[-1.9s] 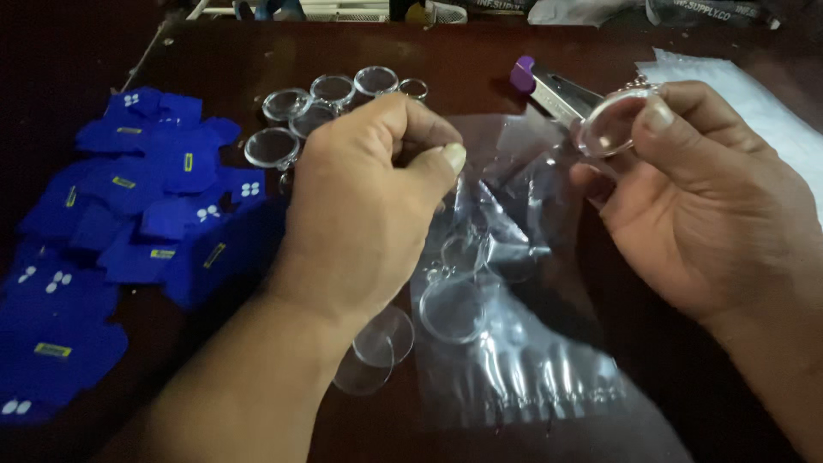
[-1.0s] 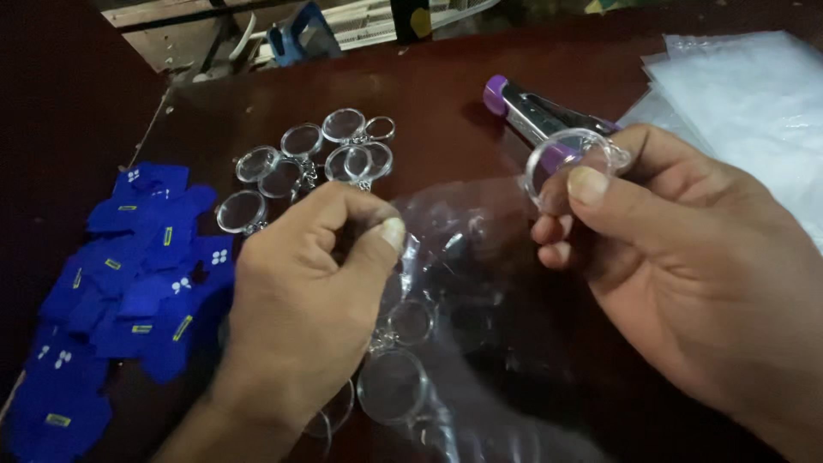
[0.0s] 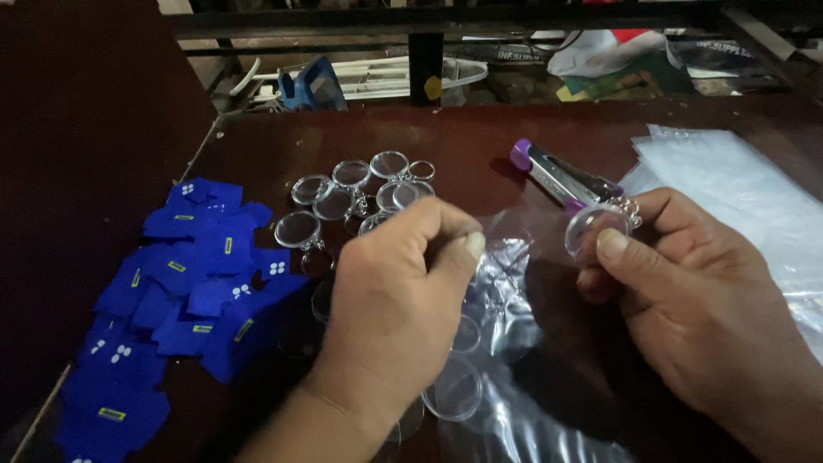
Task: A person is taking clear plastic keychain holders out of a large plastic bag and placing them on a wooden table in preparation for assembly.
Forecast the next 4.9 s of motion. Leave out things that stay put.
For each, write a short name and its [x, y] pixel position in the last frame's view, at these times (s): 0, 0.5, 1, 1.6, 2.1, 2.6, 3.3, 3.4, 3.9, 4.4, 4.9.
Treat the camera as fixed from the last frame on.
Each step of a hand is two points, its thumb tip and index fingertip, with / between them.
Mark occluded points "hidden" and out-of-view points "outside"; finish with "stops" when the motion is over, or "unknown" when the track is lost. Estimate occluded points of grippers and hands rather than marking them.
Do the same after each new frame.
clear plastic bag: [527, 347] [505, 358] [502, 367] [502, 366] [499, 364] [503, 365] [504, 351] [502, 351] [484, 364] [491, 364] [493, 358]
clear round keychain holder: [598, 231] [602, 196] [543, 168] [523, 203] [510, 203] [506, 214] [504, 199] [501, 205] [492, 251] [513, 206] [503, 190]
left hand: [471, 245]/[477, 255] [449, 247]/[458, 259] [449, 253]/[455, 260] [446, 255]/[453, 261] [444, 254]/[457, 243] [446, 249]/[450, 259] [440, 239]/[446, 257] [442, 239]/[448, 257] [437, 236]/[441, 265] [441, 241]/[448, 262] [439, 237]/[443, 258]
right hand: [603, 240]/[603, 233] [618, 194]/[624, 196] [556, 148]/[546, 162] [534, 187]/[528, 185] [524, 187]/[529, 196] [505, 200]/[504, 206] [506, 179]/[502, 192] [498, 193]/[500, 199] [488, 242]/[482, 239] [522, 189]/[511, 195] [504, 171]/[503, 168]

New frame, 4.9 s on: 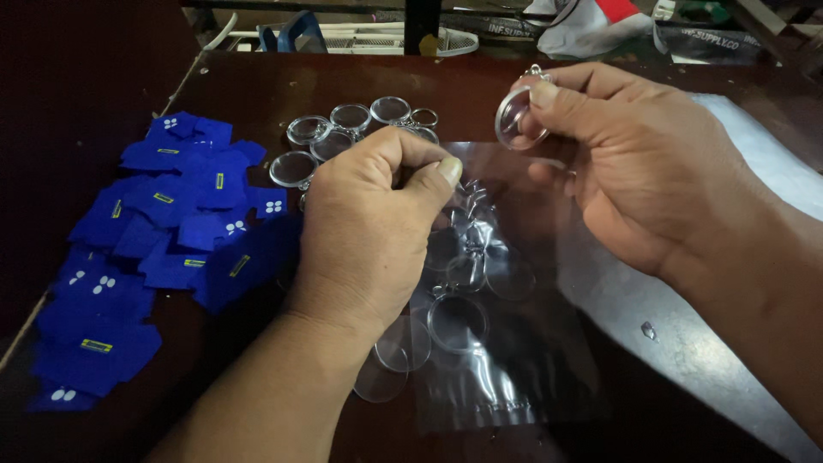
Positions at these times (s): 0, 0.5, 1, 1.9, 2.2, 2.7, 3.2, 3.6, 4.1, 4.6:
clear round keychain holder: [522, 116] [505, 111] [518, 113] [523, 127] [514, 125] [512, 148] [519, 150] [521, 139] [519, 141] [515, 167]
left hand: [454, 164]/[458, 184] [449, 169]/[457, 183] [455, 168]/[456, 186] [454, 169]/[458, 183] [456, 166]/[460, 184] [454, 168]/[456, 186] [450, 168]/[457, 182] [450, 168]/[455, 181] [452, 169]/[452, 167] [447, 167]/[448, 182]
right hand: [525, 94]/[524, 92] [512, 87]/[504, 89] [523, 108]/[539, 101] [525, 116]/[536, 113] [525, 116]/[526, 114] [520, 130]/[518, 140] [526, 122]/[523, 132] [524, 111]/[517, 122] [520, 113]/[516, 124] [513, 140]/[510, 151]

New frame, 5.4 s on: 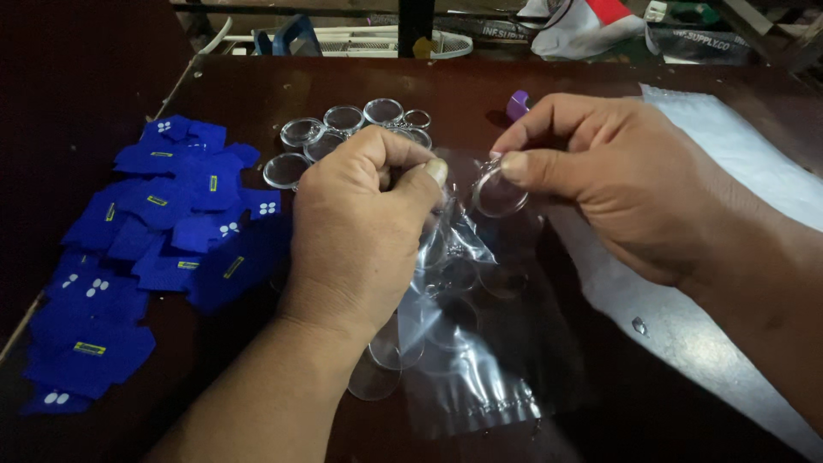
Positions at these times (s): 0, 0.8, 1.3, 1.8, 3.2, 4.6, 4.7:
clear plastic bag: [489, 289] [494, 280] [488, 276] [480, 287] [493, 265] [515, 240] [523, 222]
clear round keychain holder: [499, 189] [505, 166] [502, 200] [484, 217] [499, 220] [512, 312] [519, 298]
left hand: [440, 168]/[442, 183] [431, 159]/[433, 176] [436, 151]/[434, 167] [435, 156]/[435, 176] [432, 151]/[433, 167] [443, 144]/[421, 116] [449, 125]/[401, 83]
right hand: [498, 165]/[492, 156] [515, 155]/[509, 141] [571, 102]/[529, 147] [475, 184]/[439, 188] [529, 112]/[526, 130] [527, 181]/[520, 177] [551, 164]/[542, 161]

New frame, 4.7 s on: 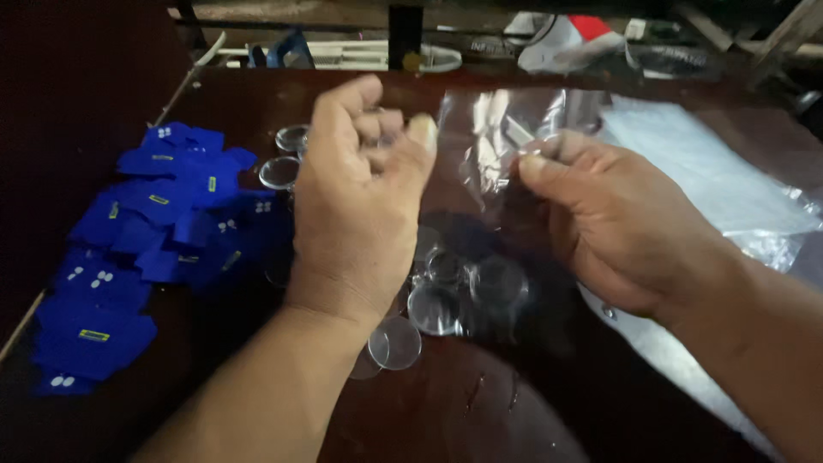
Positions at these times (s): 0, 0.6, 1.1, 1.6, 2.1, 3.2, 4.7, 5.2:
clear plastic bag: [499, 216] [502, 220] [496, 241] [494, 268] [496, 282] [482, 312] [463, 243] [468, 235]
clear round keychain holder: [496, 286] [487, 273] [485, 310] [482, 338] [485, 347] [478, 367] [436, 331] [436, 321]
left hand: [426, 125]/[385, 89] [451, 123]/[464, 154] [445, 185]/[446, 187] [463, 198]/[451, 194] [454, 217]/[459, 212] [449, 240]/[466, 235] [434, 161]/[415, 162] [431, 158]/[413, 156]
right hand: [523, 162]/[514, 160] [513, 170]/[494, 168] [521, 193]/[527, 184] [502, 213]/[511, 201] [554, 163]/[528, 180] [447, 172]/[416, 171] [409, 352]/[393, 255] [393, 289]/[390, 251]

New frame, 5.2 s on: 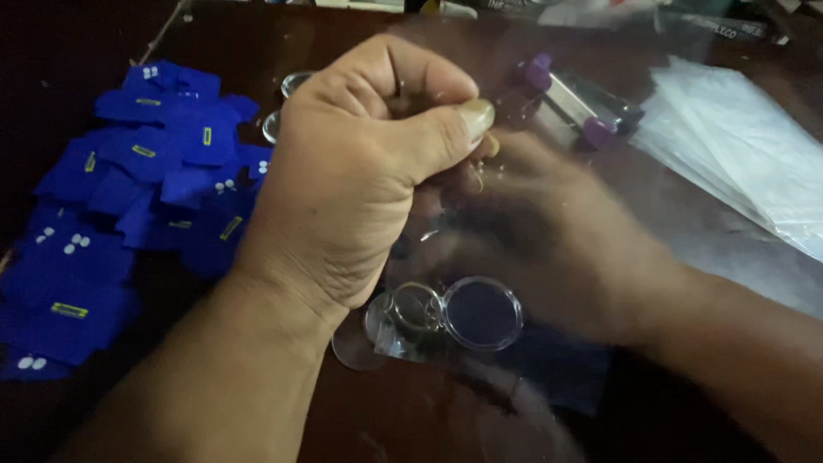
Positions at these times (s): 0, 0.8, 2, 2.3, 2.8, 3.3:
clear plastic bag: [527, 212] [508, 201] [481, 206] [484, 224] [495, 236] [517, 251]
clear round keychain holder: [481, 314] [471, 301] [466, 297] [469, 304] [485, 319] [513, 325]
clear plastic disc: hidden hidden [597, 117] [617, 66] [524, 114] [539, 105]
left hand: [486, 111]/[466, 107] [467, 124]/[454, 120] [450, 115]/[454, 141] [452, 129]/[455, 128] [473, 110]/[461, 148] [459, 128]/[462, 150]
right hand: [423, 271]/[421, 226] [488, 214]/[508, 186] [606, 114]/[616, 113] [619, 71]/[632, 83] [534, 83]/[538, 103] [547, 72]/[550, 95]

